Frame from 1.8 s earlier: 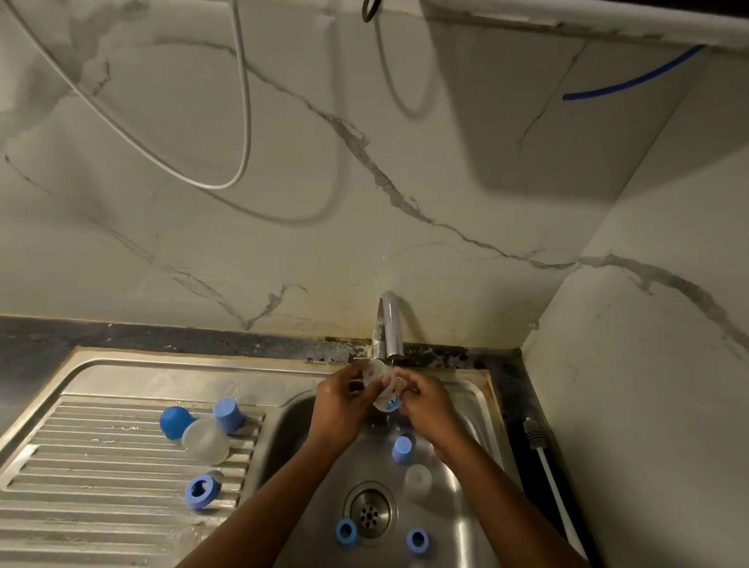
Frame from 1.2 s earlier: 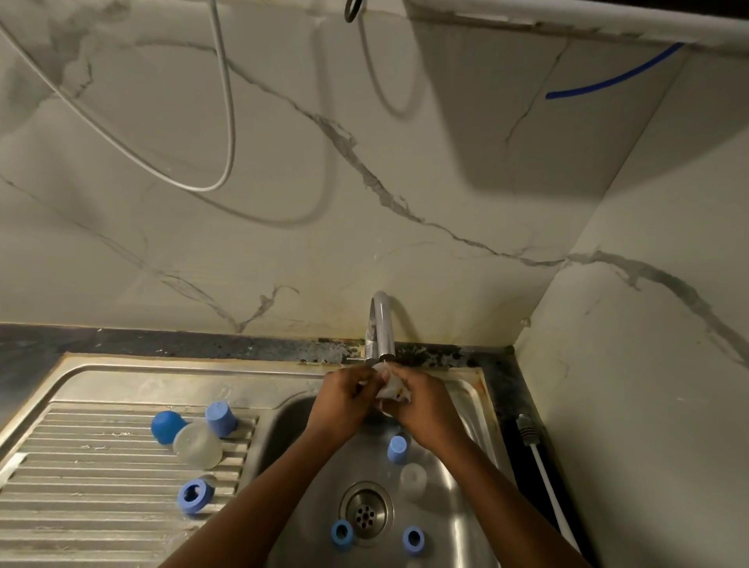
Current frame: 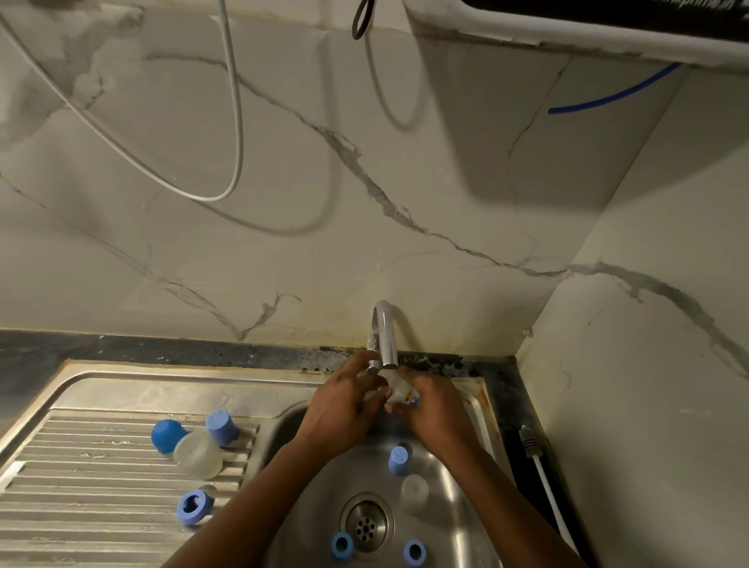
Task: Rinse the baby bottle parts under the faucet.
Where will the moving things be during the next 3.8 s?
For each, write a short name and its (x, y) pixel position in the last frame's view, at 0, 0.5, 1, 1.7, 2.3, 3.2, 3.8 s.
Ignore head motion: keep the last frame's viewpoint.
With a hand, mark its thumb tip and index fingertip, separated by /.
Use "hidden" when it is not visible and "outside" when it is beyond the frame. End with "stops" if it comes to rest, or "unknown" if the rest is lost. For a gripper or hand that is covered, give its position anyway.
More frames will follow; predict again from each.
clear baby bottle with colorful print: (398, 388) (389, 391) (371, 418) (353, 438) (329, 425) (104, 455) (128, 465)
left hand: (390, 389)/(391, 384) (397, 395)/(397, 367) (359, 388)/(365, 380) (347, 471)/(348, 401) (340, 448)/(322, 410) (128, 470)/(104, 445) (141, 486)/(122, 462)
right hand: (389, 398)/(394, 366) (379, 399)/(377, 372) (363, 424)/(371, 396) (362, 420)/(356, 429) (354, 421)/(326, 454) (220, 469)/(214, 481) (221, 481)/(219, 490)

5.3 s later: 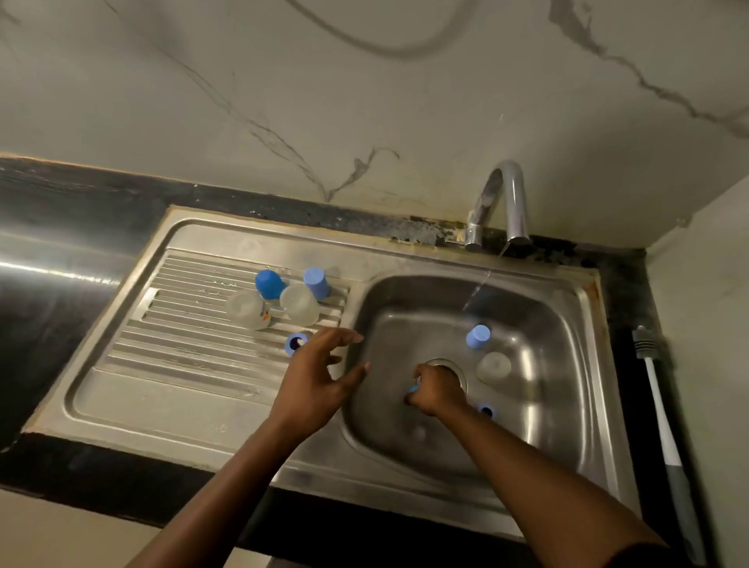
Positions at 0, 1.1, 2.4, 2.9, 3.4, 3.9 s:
bright blue screw ring: (414, 388) (487, 268) (489, 257) (493, 260) (497, 264) (485, 265)
left hand: (367, 363)/(362, 338) (475, 271)/(490, 270) (493, 255)/(509, 261) (472, 259)/(482, 261) (494, 260)/(496, 270) (479, 247)/(481, 256)
right hand: (410, 402)/(413, 384) (503, 270)/(507, 264) (504, 243)/(492, 249) (508, 244)/(494, 244) (517, 243)/(497, 257) (500, 247)/(484, 252)

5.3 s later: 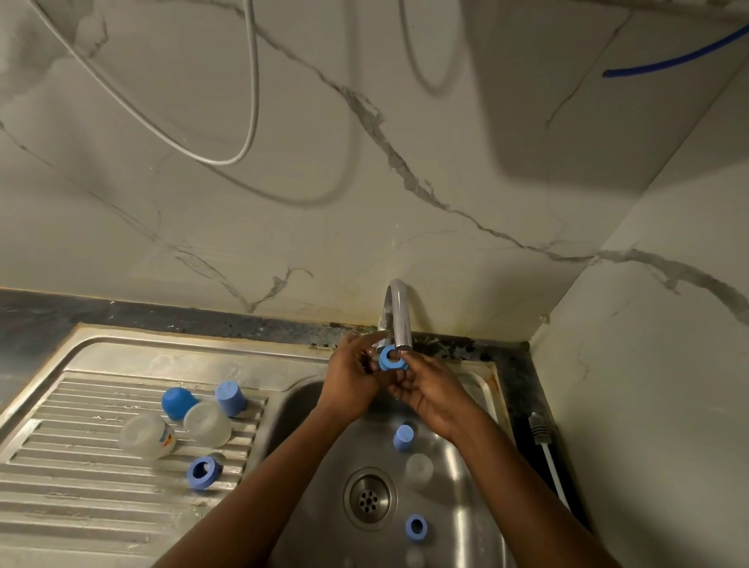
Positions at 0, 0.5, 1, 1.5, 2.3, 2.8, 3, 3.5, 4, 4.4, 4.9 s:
bright blue screw ring: (392, 358) (395, 362) (392, 361) (361, 368) (140, 489) (136, 490) (141, 489) stops
clear silicone nipple: (348, 563) (348, 563) (348, 563) (348, 563) (348, 563) (348, 563) (348, 563) (359, 514) (371, 464) (381, 424) (395, 369)
left hand: (399, 369)/(391, 341) (399, 379)/(397, 364) (399, 376)/(391, 357) (369, 384)/(356, 357) (156, 506)/(139, 478) (149, 504)/(133, 478) (151, 503)/(137, 472) (162, 505)/(147, 497) (253, 509)/(249, 495) (336, 448)/(336, 447) (388, 363)/(396, 380)
right hand: (402, 353)/(389, 350) (395, 346)/(392, 349) (401, 346)/(392, 351) (374, 407)/(366, 411) (285, 483)/(279, 490) (271, 498)/(268, 504) (276, 503)/(275, 507) (328, 552)/(322, 542) (359, 564)/(348, 555) (387, 432)/(386, 422) (405, 368)/(405, 362)

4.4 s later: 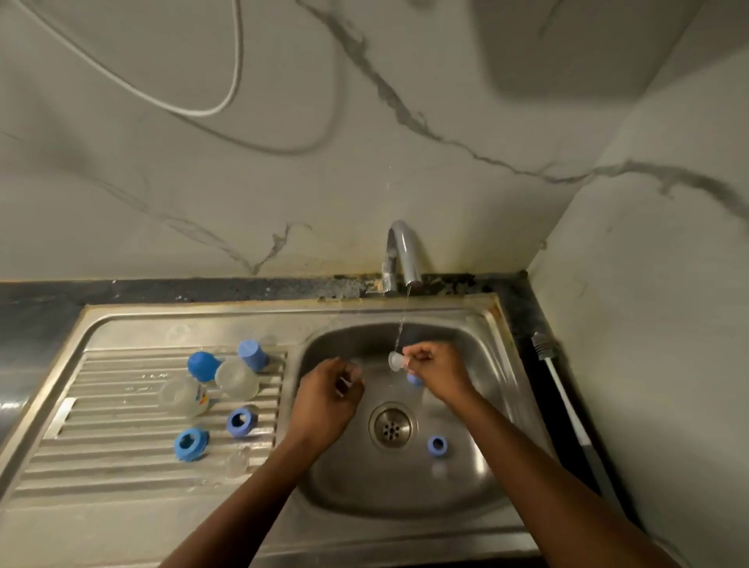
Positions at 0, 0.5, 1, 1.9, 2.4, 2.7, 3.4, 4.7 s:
clear silicone nipple: (397, 361) (406, 308) (400, 300) (406, 301) (406, 300) (401, 300) (403, 300) (397, 305)
left hand: (362, 383)/(362, 382) (399, 303)/(408, 318) (393, 294)/(407, 305) (403, 297)/(410, 300) (398, 292)/(410, 302) (387, 290)/(400, 303) (391, 296)/(400, 302) (381, 301)/(388, 308)
right hand: (404, 366)/(402, 358) (415, 305)/(415, 300) (404, 296)/(403, 297) (410, 294)/(402, 293) (415, 291)/(410, 296) (406, 297)/(400, 295) (405, 305)/(401, 300) (405, 300)/(408, 302)

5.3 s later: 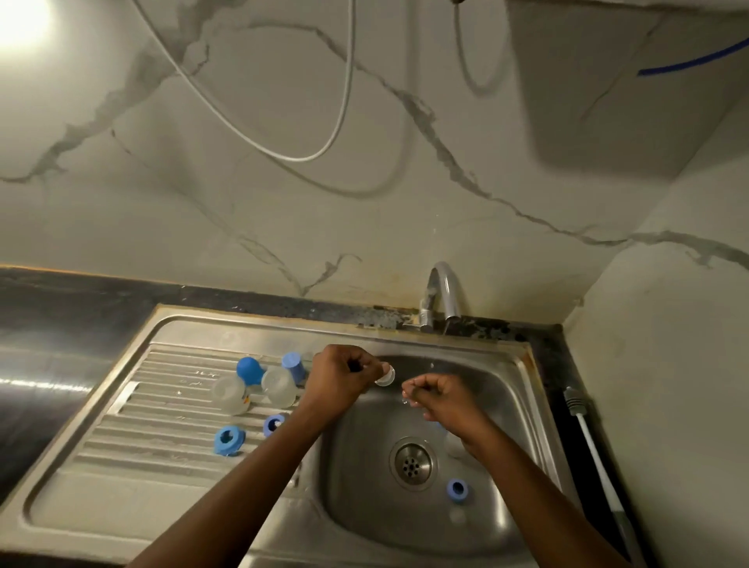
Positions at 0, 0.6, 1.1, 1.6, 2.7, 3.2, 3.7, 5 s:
clear silicone nipple: (385, 375) (255, 452) (215, 475) stops
light blue bottle cap: (442, 411) (442, 411) (442, 411) (442, 411) (439, 413) (424, 371) (434, 344) (448, 336)
left hand: (385, 365)/(381, 372) (250, 440)/(240, 453) (210, 462)/(198, 474) (218, 443)/(208, 446) (382, 410)/(381, 416) (404, 383)/(402, 373) (445, 349)/(443, 334) (448, 338)/(446, 346)
right hand: (406, 385)/(402, 387) (335, 433)/(329, 435) (296, 453)/(291, 456) (306, 443)/(301, 446) (438, 413)/(436, 406) (428, 371)/(426, 351) (442, 330)/(441, 326) (461, 315)/(443, 331)

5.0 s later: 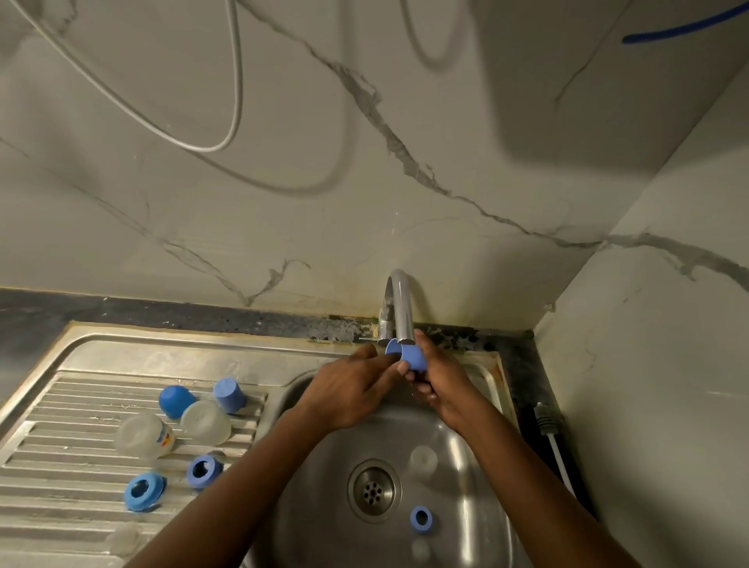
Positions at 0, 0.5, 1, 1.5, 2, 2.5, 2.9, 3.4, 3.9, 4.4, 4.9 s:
light blue bottle cap: (406, 355) (405, 356) (402, 359) (400, 358) (404, 360) (396, 347) (405, 359) (401, 357) (406, 362) (375, 370) (293, 394)
left hand: (401, 363)/(401, 370) (417, 403)/(425, 381) (417, 396)/(418, 385) (401, 416)/(416, 374) (377, 400)/(400, 355) (417, 390)/(423, 369) (378, 381)/(398, 347) (416, 389)/(419, 364) (397, 410)/(403, 366) (385, 388)/(379, 361) (316, 405)/(311, 378)
right hand: (419, 333)/(399, 350) (421, 345)/(406, 338) (410, 345)/(399, 342) (410, 345)/(394, 346) (409, 345)/(398, 348) (409, 343)/(393, 340) (414, 346)/(393, 356) (418, 350)/(405, 343) (418, 340)/(413, 354) (389, 357)/(392, 347) (328, 382)/(334, 389)

